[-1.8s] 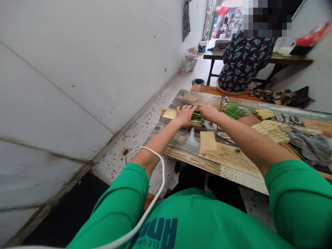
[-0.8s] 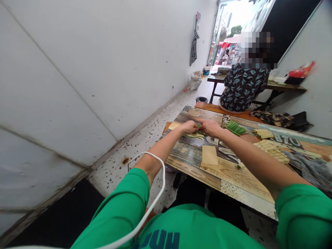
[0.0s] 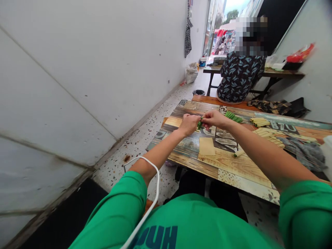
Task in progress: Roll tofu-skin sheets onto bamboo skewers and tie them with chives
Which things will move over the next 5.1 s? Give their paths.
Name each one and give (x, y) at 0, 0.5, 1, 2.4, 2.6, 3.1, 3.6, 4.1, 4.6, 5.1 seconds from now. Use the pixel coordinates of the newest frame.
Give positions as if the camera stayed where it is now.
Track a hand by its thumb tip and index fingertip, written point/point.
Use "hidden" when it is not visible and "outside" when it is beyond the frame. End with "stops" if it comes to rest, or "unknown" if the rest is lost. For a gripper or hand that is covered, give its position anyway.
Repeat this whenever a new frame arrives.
tofu-skin sheet: (206, 146) (206, 146) (208, 144) (215, 135) (213, 128) (204, 154) (208, 153) stops
small bunch of chives: (200, 124) (210, 131) (186, 133) (185, 137) (184, 136) (189, 141) (209, 147) (208, 154) (208, 157) hidden
left hand: (198, 121)/(200, 124) (209, 132)/(213, 129) (186, 134)/(185, 131) (185, 137)/(186, 134) (184, 138)/(185, 135) (189, 142)/(190, 138) (209, 150)/(210, 146) (207, 155)/(208, 154) (207, 158)/(207, 162) (206, 160)/(206, 163)
right hand: (197, 122)/(202, 123) (211, 130)/(212, 132) (212, 151)/(211, 153) (220, 127)/(219, 129) (219, 125)/(219, 126) (208, 145)/(209, 145) (207, 151)/(206, 146) (211, 156)/(210, 155) (211, 160)/(208, 162) (209, 163)/(209, 162)

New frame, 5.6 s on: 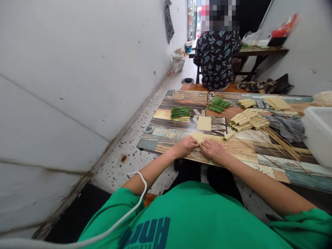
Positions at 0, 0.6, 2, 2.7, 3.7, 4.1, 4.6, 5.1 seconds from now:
tofu-skin sheet: (199, 139) (200, 138) (198, 137) (198, 135) (197, 134) (197, 133) stops
left hand: (198, 146)/(198, 150) (199, 145)/(200, 148) (197, 145)/(194, 147) (196, 142)/(194, 145) (194, 138)/(192, 143) (196, 136)/(193, 139) (197, 133)/(195, 135) (197, 133)/(194, 135)
right hand: (200, 148)/(201, 149) (200, 145)/(201, 148) (198, 144)/(202, 147) (198, 143)/(202, 145) (199, 137)/(200, 140) (197, 136)/(199, 137) (197, 134)/(197, 135) (246, 143)/(245, 145)

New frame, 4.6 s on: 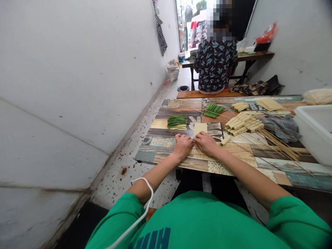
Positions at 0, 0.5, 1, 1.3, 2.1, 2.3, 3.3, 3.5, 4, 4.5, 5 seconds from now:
tofu-skin sheet: (193, 140) (194, 140) (194, 142) (194, 142) (194, 141) (193, 141) (217, 141) stops
tofu-skin sheet: (200, 129) (200, 129) (200, 129) (200, 129) (200, 129) (200, 129) (200, 129) (200, 130) (193, 147) stops
bamboo skewer with tofu-skin roll: (226, 140) (225, 140) (204, 149) (202, 149) (201, 146) (200, 146) (222, 140) (228, 141) stops
left hand: (194, 141)/(192, 143) (193, 141)/(191, 142) (195, 142)/(192, 144) (195, 141)/(192, 144) (194, 142)/(193, 145) (194, 143)/(193, 145) (194, 142)/(199, 139) (197, 137)/(196, 139) (190, 155)/(189, 157) (184, 150)/(187, 149) (169, 134)/(173, 132)
right hand: (193, 142)/(194, 142) (243, 147)/(242, 149) (219, 157)/(217, 157) (217, 155)/(215, 157) (215, 153)/(213, 156) (214, 152)/(212, 155) (234, 147)/(231, 148) (242, 146)/(242, 146) (185, 121)/(184, 120) (182, 117)/(183, 117) (185, 114)/(185, 115)

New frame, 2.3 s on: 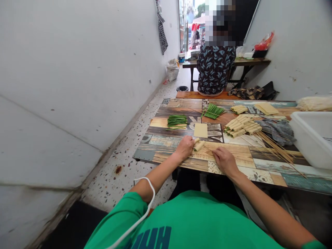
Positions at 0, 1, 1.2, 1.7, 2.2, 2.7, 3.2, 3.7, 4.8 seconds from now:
tofu-skin sheet: (196, 141) (222, 141) stops
tofu-skin sheet: (201, 130) (201, 130) (200, 131) (193, 147) stops
bamboo skewer with tofu-skin roll: (199, 146) (220, 141) (227, 143) stops
small bunch of chives: hidden hidden hidden (179, 118) (179, 118) (181, 114) (178, 112) (184, 119) (193, 130)
left hand: (194, 143)/(193, 146) (195, 142)/(199, 139) (197, 138)/(196, 139) (190, 155)/(189, 157) (184, 150)/(187, 148) (169, 133)/(173, 131) (173, 124)/(174, 121) (180, 122)/(182, 122) (191, 133)/(195, 130)
right hand: (214, 152)/(211, 156) (233, 149)/(230, 150) (241, 148)/(240, 148) (185, 121)/(185, 120) (182, 116)/(183, 117) (185, 114)/(185, 115) (185, 113)/(184, 115) (188, 121)/(187, 123) (190, 130)/(193, 133)

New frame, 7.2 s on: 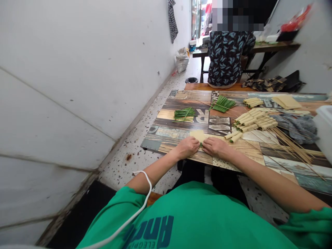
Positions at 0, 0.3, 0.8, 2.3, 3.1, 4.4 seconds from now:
right hand: (202, 149)/(203, 148) (202, 145)/(202, 147) (204, 142)/(203, 145) (199, 144)/(201, 146) (198, 142)/(202, 145) (199, 141)/(201, 143)

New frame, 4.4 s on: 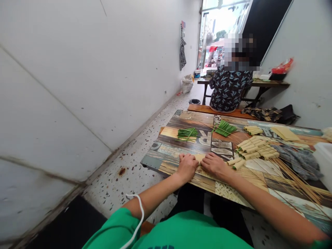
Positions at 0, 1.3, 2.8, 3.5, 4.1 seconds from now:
tofu-skin sheet: (235, 161) (235, 161) (212, 163) (210, 160) (212, 159)
tofu-skin sheet: (200, 158) (198, 152) (209, 156) stops
bamboo skewer with tofu-skin roll: (239, 165) (239, 165) (216, 167) (212, 162) (215, 162)
left hand: (198, 163)/(196, 167) (199, 155)/(196, 156) (205, 157)/(203, 160) (206, 158)/(205, 161) (213, 164)/(209, 157)
right hand: (201, 163)/(203, 166) (199, 156)/(199, 156) (229, 177)/(226, 179) (223, 170)/(220, 172) (223, 167)/(220, 169)

